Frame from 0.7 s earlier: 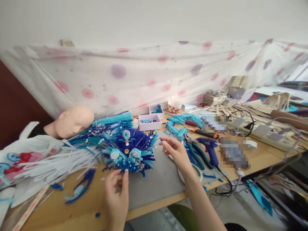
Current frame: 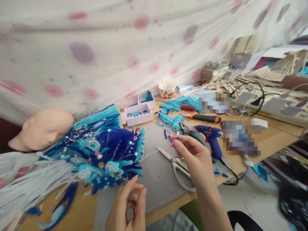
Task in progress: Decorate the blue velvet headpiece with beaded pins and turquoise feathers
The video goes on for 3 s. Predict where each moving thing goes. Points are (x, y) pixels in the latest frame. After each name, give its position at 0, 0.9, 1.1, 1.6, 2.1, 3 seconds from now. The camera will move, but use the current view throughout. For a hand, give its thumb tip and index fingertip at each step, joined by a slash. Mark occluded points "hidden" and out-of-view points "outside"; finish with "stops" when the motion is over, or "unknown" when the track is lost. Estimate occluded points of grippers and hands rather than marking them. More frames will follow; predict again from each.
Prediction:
bunch of beaded wire pins: (166, 142) (157, 174) (155, 178) (161, 180) (165, 180) (159, 181)
left hand: (140, 189)/(136, 180) (137, 189)/(145, 201) (132, 193)/(143, 207) (139, 192)/(146, 196) (148, 193)/(152, 199) (142, 196)/(145, 200)
right hand: (173, 141)/(171, 140) (164, 159)/(165, 159) (163, 164)/(163, 164) (169, 165)/(171, 167) (172, 172)/(176, 171) (167, 175)/(166, 165)

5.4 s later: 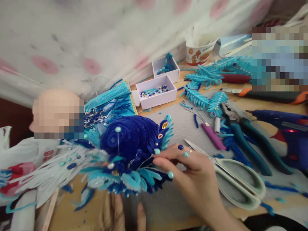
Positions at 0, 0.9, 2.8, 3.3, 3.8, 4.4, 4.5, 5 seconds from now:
bunch of beaded wire pins: (172, 153) (171, 164) outside outside outside outside outside outside
blue hot glue gun: (288, 132) (288, 132) (288, 132) (299, 130) hidden outside outside hidden
left hand: (133, 199)/(115, 192) (136, 203)/(114, 202) unknown
right hand: (152, 158)/(155, 163) (158, 178)/(162, 159) outside (270, 133)/(307, 158) unknown

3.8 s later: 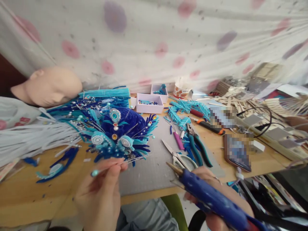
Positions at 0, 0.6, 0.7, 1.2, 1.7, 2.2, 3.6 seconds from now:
bunch of beaded wire pins: (115, 167) (119, 174) (118, 174) (117, 172) (121, 166) (122, 179) (124, 161)
blue hot glue gun: (214, 199) (198, 195) (198, 195) (202, 192) (203, 188) (200, 188) (193, 182)
left hand: (121, 164)/(115, 165) (124, 170)/(120, 173) (124, 170)/(120, 173) (122, 169)/(114, 173) (124, 162)/(120, 166) (123, 174)/(122, 181) (120, 159)/(116, 160)
right hand: outside/(196, 205) (184, 214)/(182, 197) (184, 212)/(183, 197) (186, 205)/(190, 199) (204, 197)/(184, 199) (190, 199)/(185, 201) (206, 189)/(179, 200)

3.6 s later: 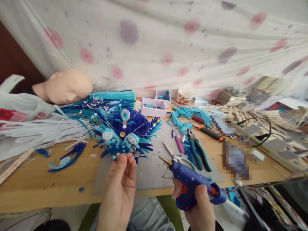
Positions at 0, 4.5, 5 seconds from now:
bunch of beaded wire pins: (129, 157) (167, 135) (162, 137)
right hand: (203, 185)/(178, 196) (156, 133)/(158, 138) (152, 134)/(155, 140)

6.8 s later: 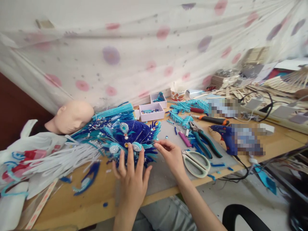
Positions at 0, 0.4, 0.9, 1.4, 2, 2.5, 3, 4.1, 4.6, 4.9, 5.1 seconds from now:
left hand: (147, 163)/(143, 148) (145, 164)/(143, 149) (144, 153)/(153, 147) (161, 129)/(161, 130) (166, 133)/(168, 135) (167, 131)/(166, 135) (163, 131)/(164, 135) (160, 134)/(167, 133) (162, 133)/(166, 137) (161, 146)/(164, 137) (139, 161)/(133, 140)
right hand: (154, 143)/(154, 144) (162, 137)/(161, 142) (164, 137)/(159, 145) (162, 137)/(157, 139) (162, 138)/(164, 136) (166, 137)/(164, 134) (160, 142)/(160, 139) (159, 143)/(162, 138) (160, 143)/(162, 137) (166, 148)/(169, 138) (163, 146)/(164, 141)

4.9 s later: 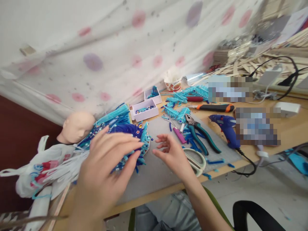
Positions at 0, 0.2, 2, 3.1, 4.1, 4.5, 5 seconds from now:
blue velvet headpiece with turquoise feathers: (127, 144) (127, 144) hidden (132, 144) (124, 137) (124, 139) (129, 146)
left hand: (132, 154)/(137, 143) (116, 169)/(107, 150) unknown
right hand: (151, 150)/(156, 139) (146, 149)/(152, 142) (156, 147)/(164, 141) (141, 157)/(146, 151) (137, 163)/(141, 145) (137, 162)/(144, 144) (150, 163)/(159, 147)

